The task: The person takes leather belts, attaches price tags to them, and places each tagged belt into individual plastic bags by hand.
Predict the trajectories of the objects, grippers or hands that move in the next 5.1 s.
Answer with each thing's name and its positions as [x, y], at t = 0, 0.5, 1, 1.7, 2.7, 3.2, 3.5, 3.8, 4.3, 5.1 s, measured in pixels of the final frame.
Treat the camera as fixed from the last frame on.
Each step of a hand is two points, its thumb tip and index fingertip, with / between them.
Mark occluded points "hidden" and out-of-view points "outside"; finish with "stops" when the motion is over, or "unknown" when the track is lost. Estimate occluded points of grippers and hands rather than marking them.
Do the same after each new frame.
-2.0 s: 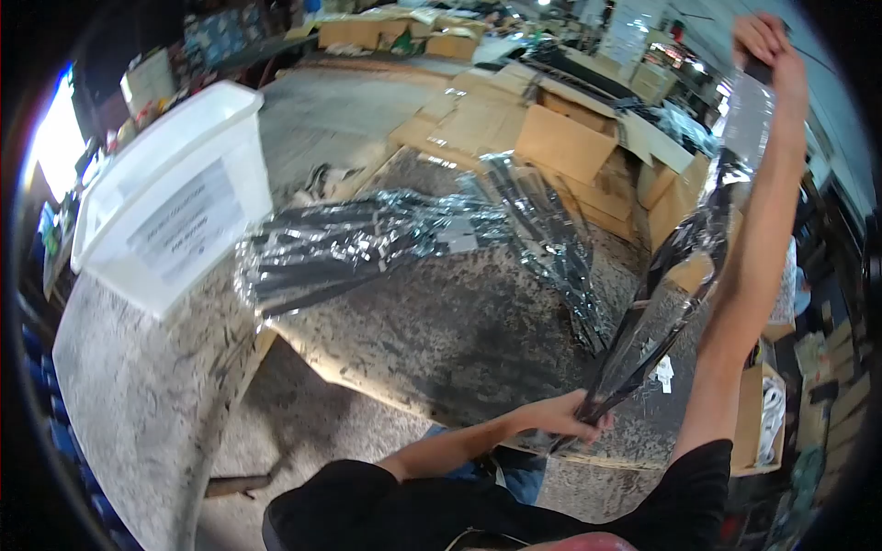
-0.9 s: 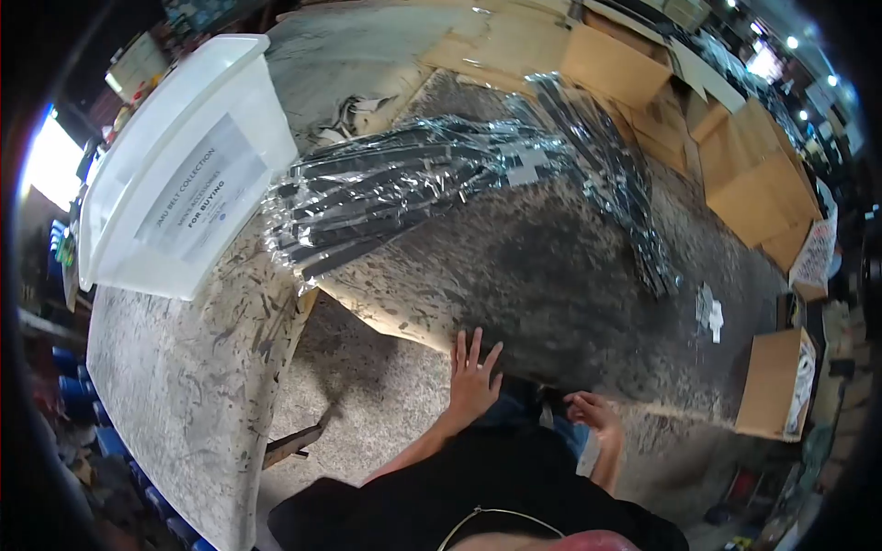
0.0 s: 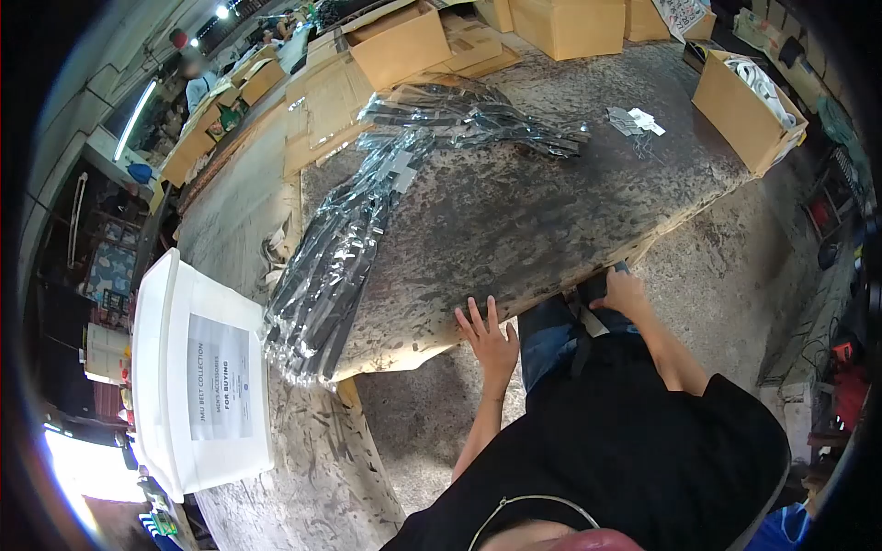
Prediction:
grey price tag with barcode and string: hidden hidden hidden hidden hidden hidden hidden [634, 116] [630, 143] [627, 184]
left hand: [508, 326]/[493, 298] [508, 326]/[490, 301] [552, 305]/[553, 278] [574, 273]/[566, 266] [533, 205]/[544, 213] [511, 195]/[524, 204] [512, 196]/[521, 209] [514, 198]/[529, 211] [560, 146]/[554, 137] [542, 110]/[545, 104]
right hand: [599, 293]/[616, 283] [637, 339]/[644, 329] [729, 350]/[730, 300] unknown

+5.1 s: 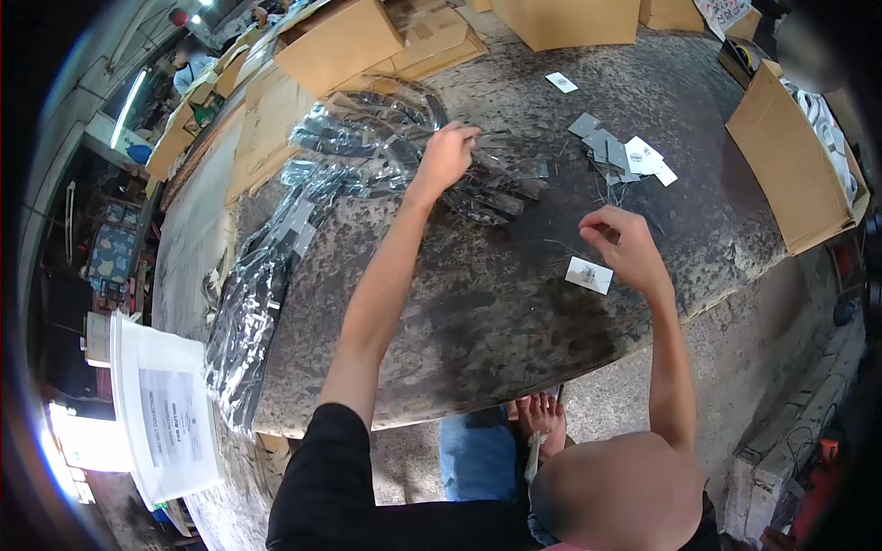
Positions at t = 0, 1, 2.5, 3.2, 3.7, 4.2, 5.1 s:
black belt with hanger hook: [448, 163] [451, 177] [486, 213] [501, 227] [500, 235] [498, 229] [491, 233]
long clear plastic sleeve: [441, 158] [441, 168] [457, 189] [470, 198] [468, 200] [461, 193] [457, 192]
grey price tag with barcode and string: [588, 275] [588, 275] [583, 274] [529, 292] [514, 300] [537, 261] [545, 246]
white-backed price tag with string: [561, 83] [559, 93] [564, 120] stops
left hand: [471, 146]/[478, 136] [477, 209]/[469, 191] [510, 218]/[526, 216] [520, 234]/[525, 219] [517, 248]/[522, 236] [510, 231]/[508, 219] [509, 232]/[515, 219]
right hand: [586, 236]/[585, 229] [584, 100]/[593, 104] [560, 236]/[558, 229] [540, 230]/[534, 219] [552, 241]/[547, 240] [562, 225]/[560, 218] [560, 224]/[556, 218]

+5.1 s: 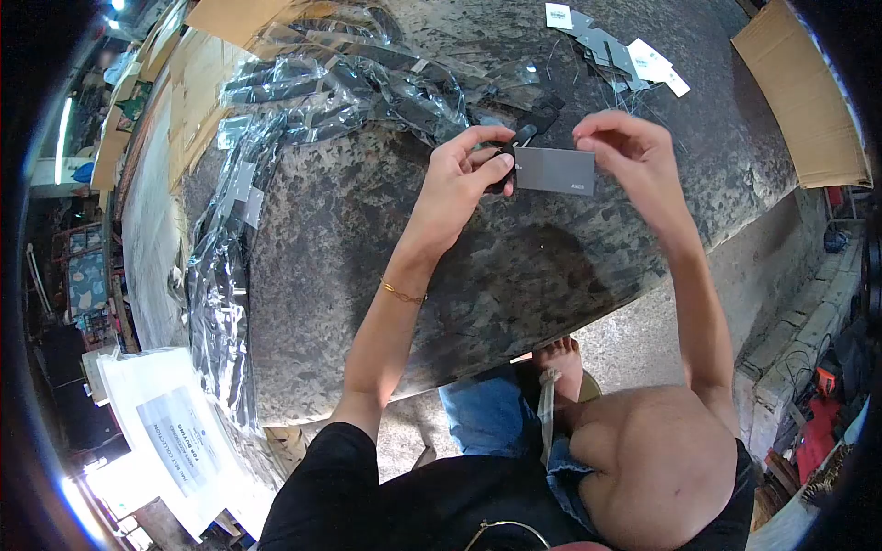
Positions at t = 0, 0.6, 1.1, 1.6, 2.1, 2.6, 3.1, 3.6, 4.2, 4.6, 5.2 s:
black belt with hanger hook: [485, 163] [479, 158] [485, 171] [481, 168] [484, 163] [483, 163] [495, 172] [481, 148] [501, 164] [503, 169] [485, 186]
long clear plastic sleeve: [430, 113] [424, 108] [430, 118] [425, 115] [426, 115] [422, 117] [430, 124] [420, 115] [440, 121] [443, 126] [435, 143]
grey price tag with barcode and string: [554, 171] [538, 164] [557, 195] [553, 192] [544, 172] [542, 166] [567, 186] [549, 133] [592, 102] [589, 147] [614, 125]
left hand: [511, 160]/[515, 141] [513, 158]/[511, 137] [525, 184]/[524, 159] [515, 179]/[518, 151] [516, 166]/[514, 140] [515, 165]/[509, 137] [524, 174]/[521, 143] [516, 157]/[495, 119] [523, 185]/[517, 149] [526, 185]/[536, 157] [509, 187]/[503, 187]
right hand: [582, 147]/[576, 138] [559, 167]/[545, 154] [583, 135]/[582, 117] [621, 110]/[619, 99] [548, 175]/[539, 166] [546, 175]/[539, 150] [550, 179]/[543, 163] [560, 148]/[547, 131] [614, 109]/[611, 94] [600, 139]/[582, 143] [641, 128]/[641, 126]

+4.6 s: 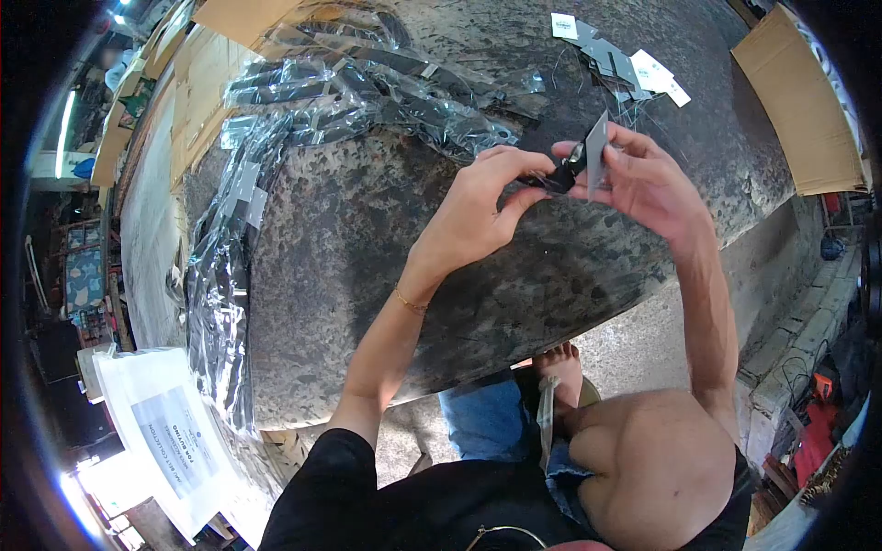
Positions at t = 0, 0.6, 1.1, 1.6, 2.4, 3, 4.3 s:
black belt with hanger hook: [513, 174] [494, 190] [484, 196] [481, 197] [485, 199] [484, 187] [501, 187]
long clear plastic sleeve: [455, 131] [446, 147] [443, 148] [440, 147] [451, 153] [448, 154] [470, 164]
grey price tag with barcode and string: [597, 154] [620, 133] [565, 161] [546, 181] [536, 200] [527, 178] [541, 176]
left hand: [534, 190]/[545, 163] [518, 192]/[511, 192] [513, 219]/[509, 187] [507, 224]/[506, 181] [518, 214]/[526, 184] [522, 190]/[512, 152] [538, 185]/[508, 130]
right hand: [608, 146]/[590, 150] [646, 137]/[645, 134] [591, 151]/[579, 132] [570, 160]/[556, 148] [554, 181]/[544, 168] [567, 185]/[566, 158] [541, 193]/[534, 171]

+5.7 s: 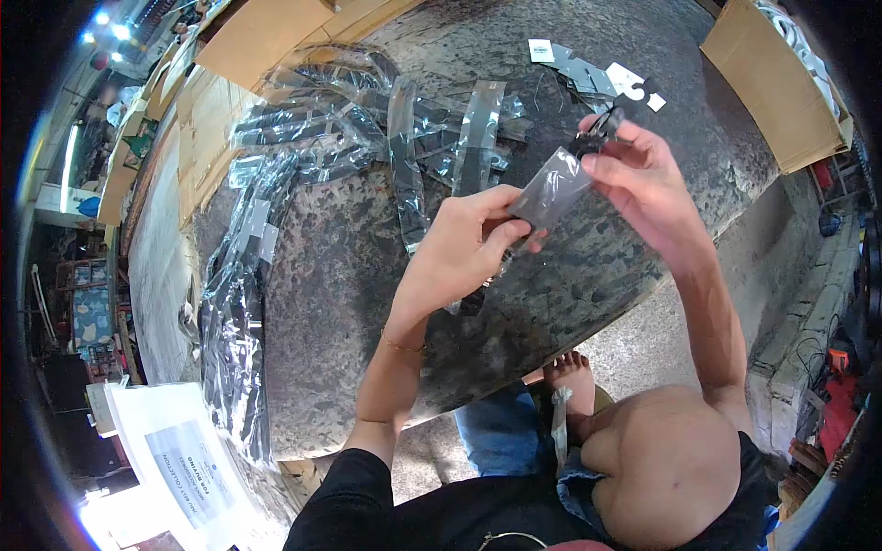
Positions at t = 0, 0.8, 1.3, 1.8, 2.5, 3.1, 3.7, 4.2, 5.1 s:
black belt with hanger hook: [493, 262] [489, 261] [495, 255] [475, 252] [481, 260] [489, 260] [479, 250] [479, 250] [483, 260]
grey price tag with barcode and string: [550, 190] [552, 203] [520, 234] [509, 193] [535, 193] [539, 186] [521, 196] [523, 194] [545, 178]
left hand: [528, 226]/[534, 222] [543, 211]/[542, 199] [518, 195]/[503, 156] [518, 210]/[517, 189] [533, 240]/[532, 188] [531, 238]/[525, 190] [503, 237]/[492, 208] [509, 238]/[491, 240] [511, 218]/[514, 214]
right hand: [591, 163]/[577, 130] [559, 220]/[558, 168] [538, 221]/[531, 186] [561, 173]/[566, 147] [567, 170]/[573, 165] [564, 170]/[568, 159] [550, 177]/[551, 176] [554, 169]/[550, 172] [573, 158]/[570, 147]

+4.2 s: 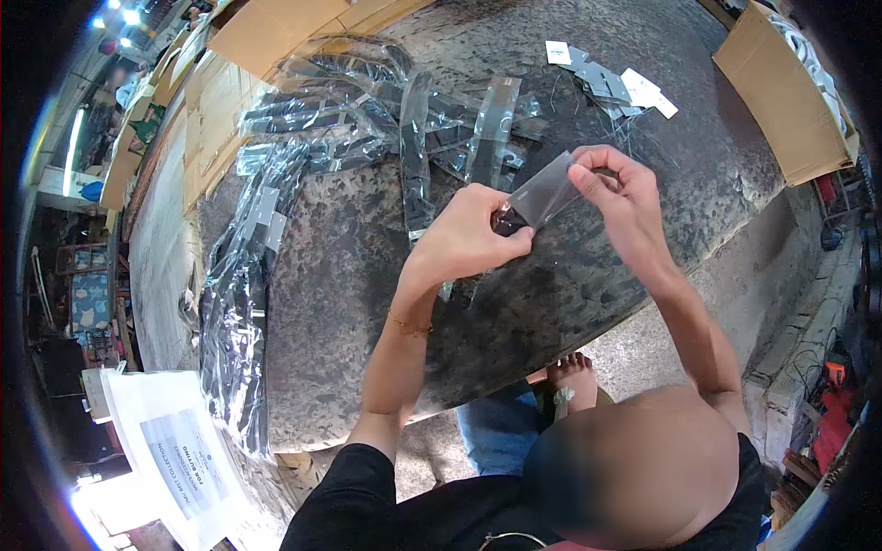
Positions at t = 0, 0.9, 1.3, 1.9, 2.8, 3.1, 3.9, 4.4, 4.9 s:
black belt with hanger hook: [496, 245] [501, 255] [500, 255] [496, 248] [530, 229] [561, 230] [550, 267] [548, 263] [592, 239]
long clear plastic sleeve: [489, 262] [501, 259] [496, 265] [491, 259] [530, 229] [569, 225] [554, 277] [547, 275] [589, 239]
grey price tag with barcode and string: [543, 191] [565, 176] [561, 185] [545, 168] [602, 135] [653, 130] [557, 248] [564, 234] [632, 174]
left hand: [527, 235]/[508, 236] [530, 214]/[532, 211] [553, 225]/[552, 215] [533, 199]/[540, 201] [558, 231]/[560, 197] [579, 248]/[578, 201] [563, 238]/[571, 249] [559, 220]/[581, 229] [567, 238]/[565, 170]
right hand: [575, 169]/[570, 172] [594, 159]/[591, 148] [589, 163]/[587, 156] [601, 152]/[596, 147] [661, 127]/[673, 106] [710, 101]/[713, 62] [560, 199]/[541, 185] [593, 182]/[585, 169] [748, 65]/[724, 33]

